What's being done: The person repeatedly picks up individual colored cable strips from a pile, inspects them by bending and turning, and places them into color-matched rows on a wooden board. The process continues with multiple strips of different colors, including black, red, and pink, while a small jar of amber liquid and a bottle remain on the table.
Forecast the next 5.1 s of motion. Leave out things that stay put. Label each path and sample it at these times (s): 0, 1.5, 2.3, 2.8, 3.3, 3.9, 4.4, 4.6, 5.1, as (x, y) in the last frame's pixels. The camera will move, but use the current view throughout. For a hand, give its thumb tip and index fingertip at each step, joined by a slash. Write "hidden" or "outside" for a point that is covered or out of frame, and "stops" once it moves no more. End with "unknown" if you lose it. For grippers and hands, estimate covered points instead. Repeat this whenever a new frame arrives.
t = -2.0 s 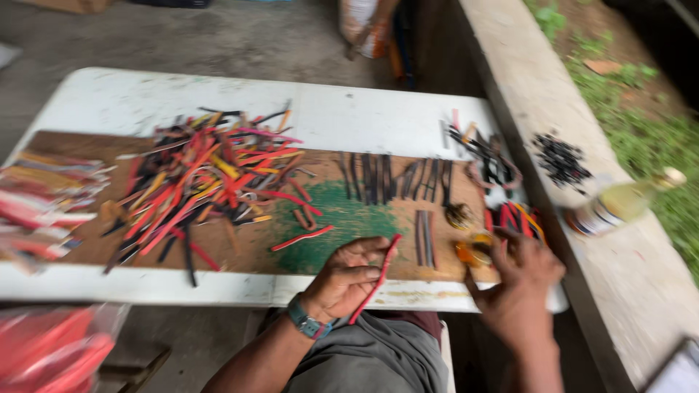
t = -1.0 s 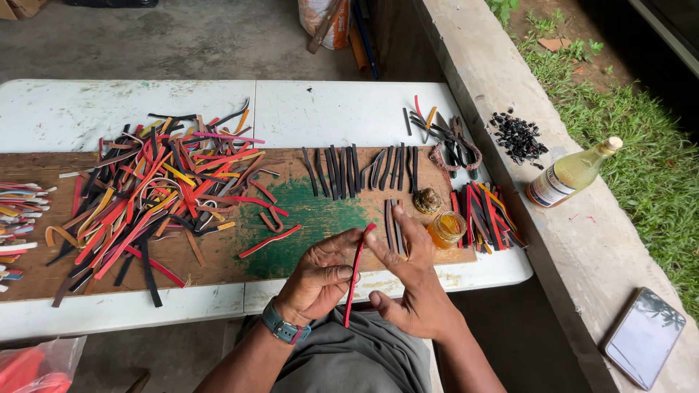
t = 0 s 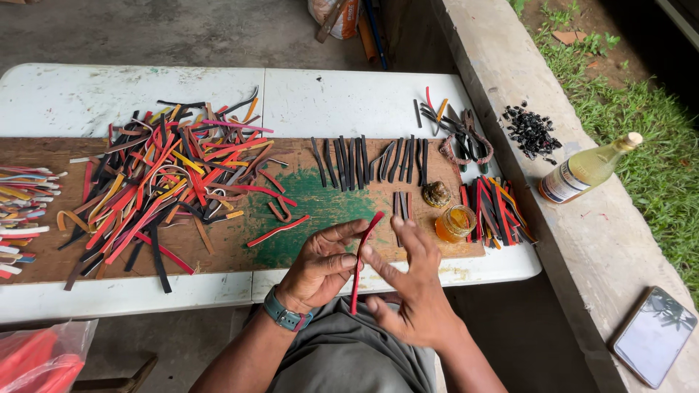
red strip: (358, 262) (369, 233) (380, 252) (386, 228) (389, 221) stops
red strip with pale edge: (278, 229) (278, 229) (278, 229) (278, 229) (278, 229) (280, 233) (295, 233) (321, 246) (340, 248)
left hand: (353, 260)/(365, 222) (350, 274)/(368, 222) (367, 290)/(382, 244) (378, 257)/(369, 228) (370, 264)/(365, 241) (288, 237)/(285, 226) (294, 244)/(292, 238) (323, 257)/(317, 248) (340, 262)/(342, 250)
right hand: (368, 305)/(365, 255) (370, 320)/(364, 285) (401, 217)/(406, 181) (392, 208)/(392, 176) (390, 203)/(392, 172) (391, 192)/(399, 162) (371, 264)/(375, 228) (387, 254)/(392, 230) (430, 256)/(449, 226)

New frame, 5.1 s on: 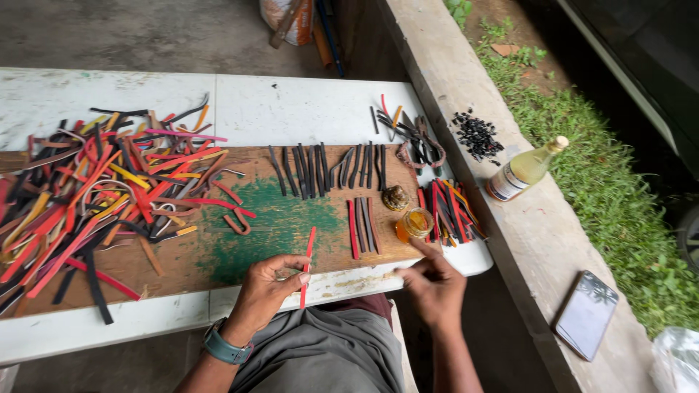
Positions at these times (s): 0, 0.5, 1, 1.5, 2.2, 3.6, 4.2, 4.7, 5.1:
red strip with pale edge: (307, 266) (312, 261) (332, 276) (333, 279) (337, 283) (330, 292) (328, 290) (328, 287) (328, 278)
left hand: (307, 277)/(309, 265) (310, 272)/(313, 260) (324, 272)/(328, 251) (323, 277)/(330, 244) (330, 280)/(341, 244) (324, 288)/(337, 251) (323, 284)/(334, 247) (323, 283)/(334, 246) (321, 273)/(330, 247)
right hand: (397, 267)/(414, 236) (433, 258)/(451, 232) (422, 246)/(424, 234) (407, 248)/(415, 225) (407, 306)/(394, 254) (360, 308)/(357, 256) (354, 301)/(354, 260) (345, 320)/(342, 275) (342, 328)/(337, 289)

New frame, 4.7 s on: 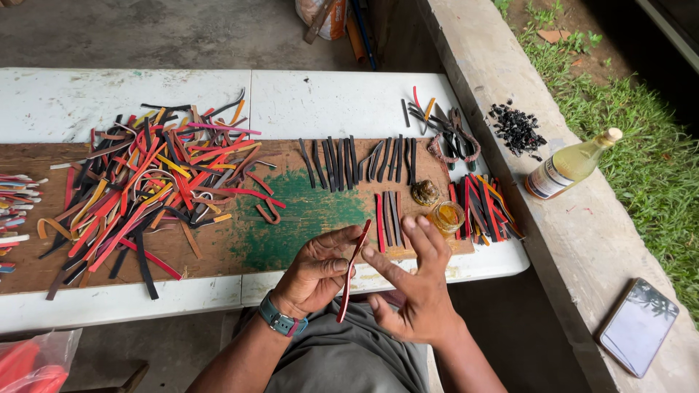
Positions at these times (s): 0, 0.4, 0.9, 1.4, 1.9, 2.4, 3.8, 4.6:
red strip with pale edge: (349, 270) (350, 261) (356, 252) (355, 237) (354, 227) (351, 236) (386, 218) (386, 218)
crimson strip: (251, 192) (251, 192) (251, 192) (251, 192) (251, 192) (251, 192) (251, 192) (259, 177)
left hand: (346, 266)/(357, 231) (344, 256)/(353, 232) (349, 248)/(344, 236) (351, 259)/(357, 221) (346, 263)/(356, 211) (341, 269)/(355, 216) (372, 242)/(361, 201) (267, 192)/(267, 191)
right hand: (366, 302)/(363, 258) (362, 310)/(358, 271) (360, 292)/(360, 249) (367, 293)/(364, 251) (357, 321)/(351, 269) (362, 312)/(358, 273) (438, 277)/(449, 252) (464, 237)/(469, 219)

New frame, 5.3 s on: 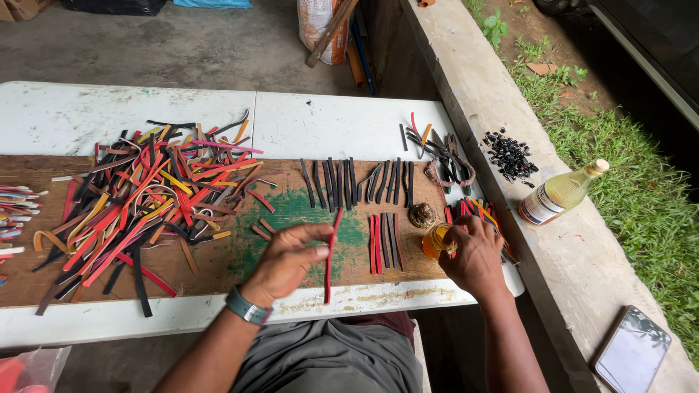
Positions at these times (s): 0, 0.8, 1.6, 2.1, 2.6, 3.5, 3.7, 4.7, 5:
crimson strip: (330, 254) (361, 297) (353, 286) (368, 286) (366, 292) (356, 298) (354, 293) (352, 283) (356, 276)
left hand: (325, 251)/(332, 232) (353, 291)/(368, 258) (343, 284)/(353, 253) (354, 288)/(366, 260) (356, 288)/(370, 251) (348, 287)/(361, 253) (346, 287)/(357, 251) (342, 278)/(339, 259) (349, 284)/(353, 259)
right hand: (442, 255)/(447, 238) (384, 292)/(390, 242) (439, 256)/(447, 226) (433, 259)/(443, 238) (396, 315)/(394, 260) (372, 330)/(364, 289) (371, 336)/(365, 296) (368, 345)/(356, 292) (367, 338)/(360, 279)

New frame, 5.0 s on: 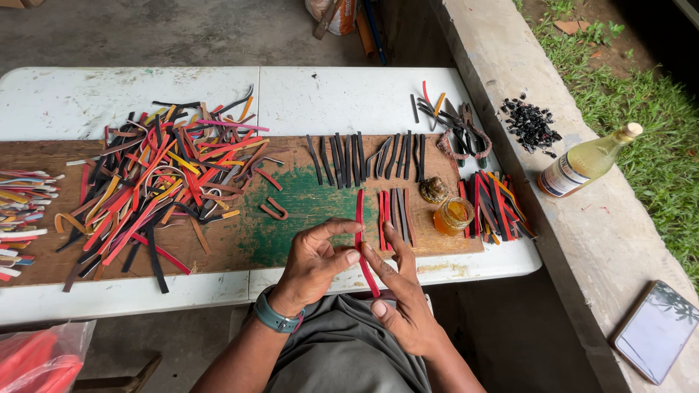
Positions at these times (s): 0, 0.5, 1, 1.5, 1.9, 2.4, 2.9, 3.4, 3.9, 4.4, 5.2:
crimson strip: (359, 245) (356, 224) (354, 227) (353, 237) (359, 238) (364, 239) (360, 238) (361, 244) (354, 234) (367, 211) (376, 220)
left hand: (356, 254)/(359, 229) (357, 258)/(355, 205) (349, 265)/(354, 203) (347, 272)/(357, 212) (352, 271)/(364, 214) (356, 271)/(370, 213) (354, 270)/(365, 210) (352, 279)/(366, 216) (349, 265)/(353, 207) (364, 221)/(360, 179) (375, 237)/(364, 197)
right hand: (373, 305)/(366, 249) (364, 301)/(365, 248) (376, 320)/(368, 275) (435, 245)/(444, 214) (450, 229)/(451, 213) (385, 303)/(375, 250) (385, 344)/(366, 298) (374, 306)/(366, 265) (390, 322)/(382, 283) (418, 293)/(419, 258) (415, 254)/(427, 207)

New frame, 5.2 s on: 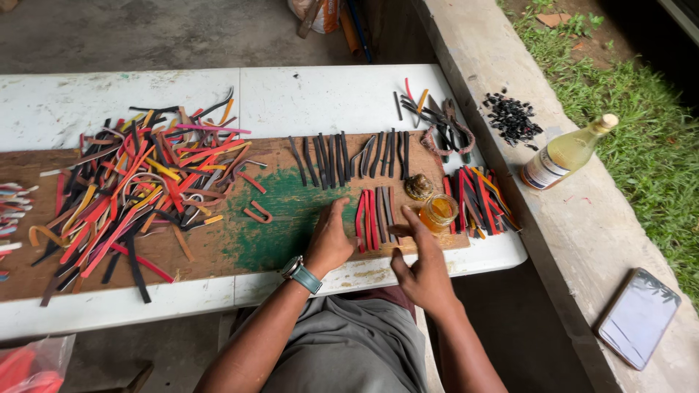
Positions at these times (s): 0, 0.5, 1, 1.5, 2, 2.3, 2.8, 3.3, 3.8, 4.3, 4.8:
orange-red strip: hidden hidden hidden (218, 153) (286, 207) (293, 224) (328, 238) (358, 250) (354, 246) (354, 250) (361, 262)
left hand: (359, 239)/(348, 199) (261, 238)/(258, 227) (189, 176)/(189, 172) (212, 181)/(207, 184) (281, 216)/(276, 213) (294, 227)/(291, 220) (324, 244)/(329, 226) (348, 252)/(360, 222) (345, 248)/(356, 217) (346, 252)/(354, 223) (353, 263)/(368, 227)
right hand: (397, 254)/(408, 207) (423, 266)/(434, 226) (407, 268)/(414, 232) (417, 274)/(429, 238) (447, 268)/(443, 248) (440, 235)/(445, 202) (435, 234)/(441, 206) (413, 282)/(412, 227) (419, 254)/(428, 200) (440, 246)/(448, 207) (388, 285)/(389, 228)

